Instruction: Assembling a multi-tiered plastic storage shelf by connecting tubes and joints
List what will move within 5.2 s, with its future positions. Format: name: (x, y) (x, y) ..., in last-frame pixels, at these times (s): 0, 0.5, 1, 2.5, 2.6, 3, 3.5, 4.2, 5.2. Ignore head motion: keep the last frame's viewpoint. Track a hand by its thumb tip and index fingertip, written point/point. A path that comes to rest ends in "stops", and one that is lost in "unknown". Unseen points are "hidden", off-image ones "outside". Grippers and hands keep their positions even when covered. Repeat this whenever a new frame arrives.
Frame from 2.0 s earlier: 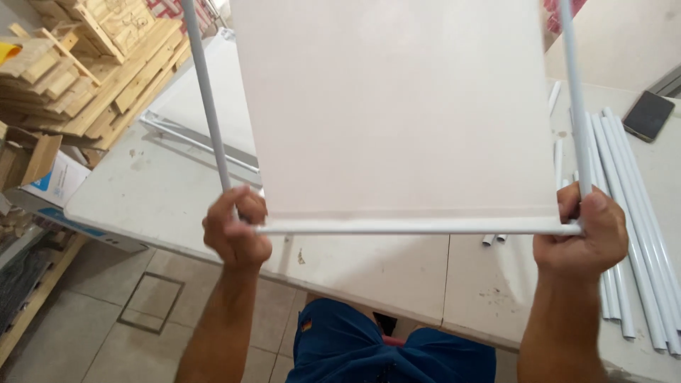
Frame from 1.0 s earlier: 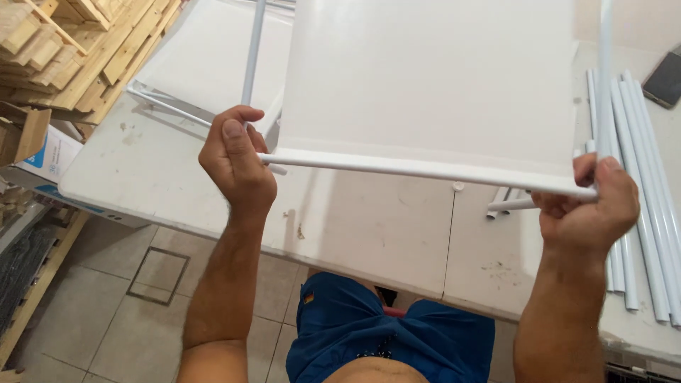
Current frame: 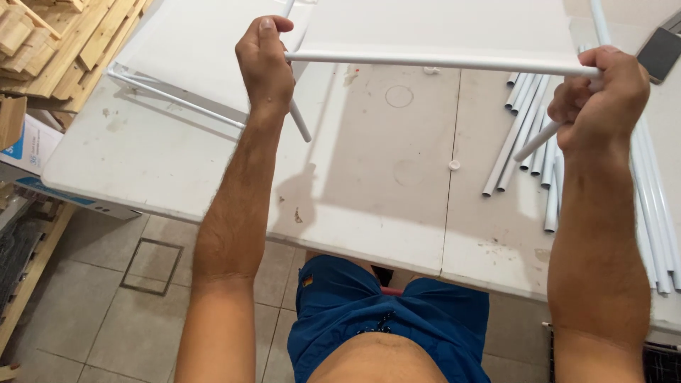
white fabric shelf tier with legs: (436, 19) (429, 26) (420, 24) (432, 35) stops
left hand: (263, 23)/(292, 33) (262, 28)/(290, 39) (271, 45)/(295, 52) (247, 118)/(235, 108) (258, 116)/(257, 108) (288, 128)/(287, 113) (285, 133)/(289, 116) (292, 128)/(288, 116) (389, 141)/(383, 130)
right hand: (598, 56)/(587, 70) (572, 69)/(566, 79) (545, 90)/(543, 99) unknown

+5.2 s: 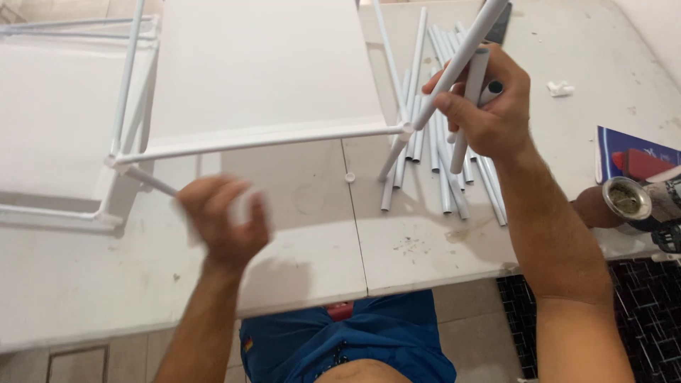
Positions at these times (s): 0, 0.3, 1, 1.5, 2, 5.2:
white fabric shelf tier with legs: (266, 59) (265, 58) (265, 73) (265, 73) (264, 79) (244, 53)
white tube: (469, 106) (463, 105) (495, 160) (24, 153) (71, 131) (108, 126)
white tube: (484, 99) (476, 100) (524, 156) (379, 199) (347, 176) outside
left hand: (254, 196)/(244, 187) (391, 142)/(398, 122) (398, 186)/(395, 171) (35, 156)/(61, 143) (63, 124)/(68, 114) (126, 155)/(164, 158)
right hand: (432, 94)/(451, 79) (426, 96)/(444, 89) (484, 140)/(480, 146) (350, 195)/(353, 191) (330, 168)/(319, 131) outside

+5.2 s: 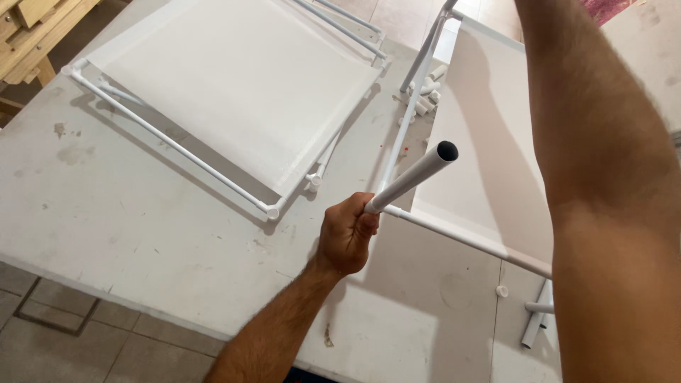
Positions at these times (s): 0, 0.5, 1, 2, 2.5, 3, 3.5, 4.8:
white fabric shelf tier with legs: (490, 149) (479, 142) (581, 158) (460, 160) stops
white tube: (449, 6) hidden hidden hidden hidden hidden outside outside
white tube: hidden hidden hidden (610, 353) (610, 353) (609, 358) outside outside
left hand: (370, 212)/(379, 217) (369, 214)/(375, 220) (373, 231)/(370, 223) (375, 331)/(357, 324) (381, 338)/(365, 343) (355, 333)/(350, 342) (386, 338)/(373, 345) (444, 381)/(430, 380)
right hand: (591, 130)/(613, 105) (489, 27)/outside (537, 263)/(501, 233) outside outside outside/(636, 382) outside outside

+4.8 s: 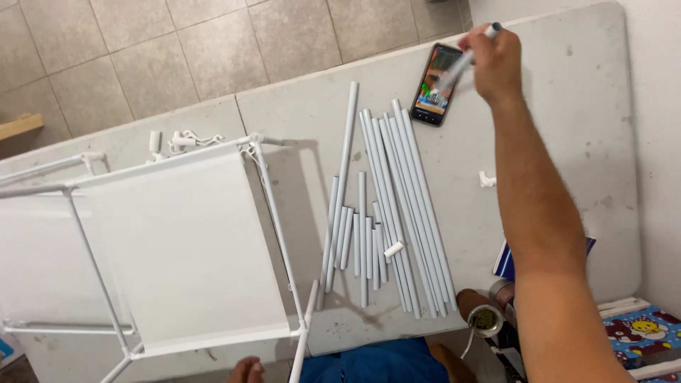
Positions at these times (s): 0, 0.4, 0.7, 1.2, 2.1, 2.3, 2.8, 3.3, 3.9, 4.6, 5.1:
white fabric shelf tier with legs: (186, 250) (200, 243) (201, 242) (195, 242) (113, 291) stops
white fabric shelf panel: (45, 261) (45, 261) (45, 261) (45, 261) (45, 261) (45, 261) (32, 275) (4, 339) outside (91, 322) (91, 310)
white tube: (465, 61) (235, 141) (222, 144) (227, 140) (150, 221) stops
left hand: (256, 366)/(259, 361) (243, 349)/(236, 340) (253, 336)/(241, 325) (254, 334)/(240, 322) (104, 360)/(107, 355) (91, 331)/(118, 330) (39, 381)/(54, 379) outside outside outside outside
right hand: (473, 32)/(458, 48) (244, 116)/(253, 114) (224, 123)/(244, 116) (217, 136)/(233, 119) (360, 382)/(365, 364) outside/(366, 375) outside outside outside outside outside

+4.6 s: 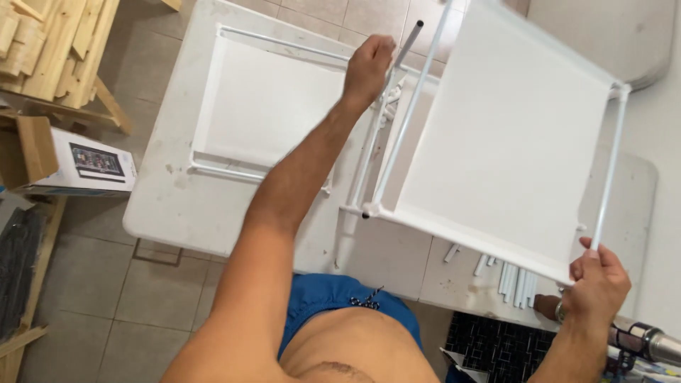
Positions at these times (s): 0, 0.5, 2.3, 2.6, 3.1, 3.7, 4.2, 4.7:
white fabric shelf panel: (505, 144) (490, 138) (487, 156) (480, 161) (483, 162) (481, 168) stops
left hand: (389, 40)/(393, 57) outside/(439, 27) (358, 71)/(363, 92) (370, 228)/(372, 208) (365, 216)/(367, 220) (372, 215)/(378, 214) (373, 212)/(379, 210) (373, 210)/(368, 216)
right hand: (588, 252)/(580, 243) (578, 247)/(572, 237) (570, 240)/(564, 232) (583, 239)/(574, 229) (586, 241)/(577, 233) (581, 249)/(569, 242) (576, 254)/(564, 245) (575, 254)/(565, 246)

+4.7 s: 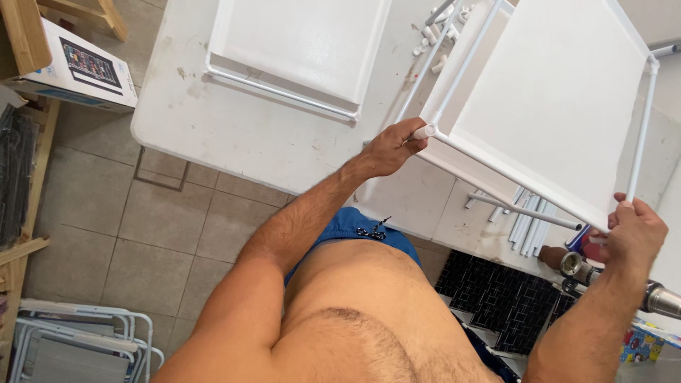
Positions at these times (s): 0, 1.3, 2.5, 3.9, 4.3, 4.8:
white fabric shelf panel: (548, 104) (547, 111) (653, 132) (603, 97) (616, 100) (615, 100)
white tube: (664, 51) (664, 51) (664, 51) (664, 51) (648, 57) (640, 58)
left hand: (428, 137)/(417, 145) (419, 121)/(423, 116) (587, 224)/(596, 218) outside outside outside
right hand: (622, 205)/(612, 197) (620, 214)/(604, 204) (569, 215)/(565, 215) (634, 129)/(638, 122) (646, 44)/(642, 58) (635, 51)/(634, 57)

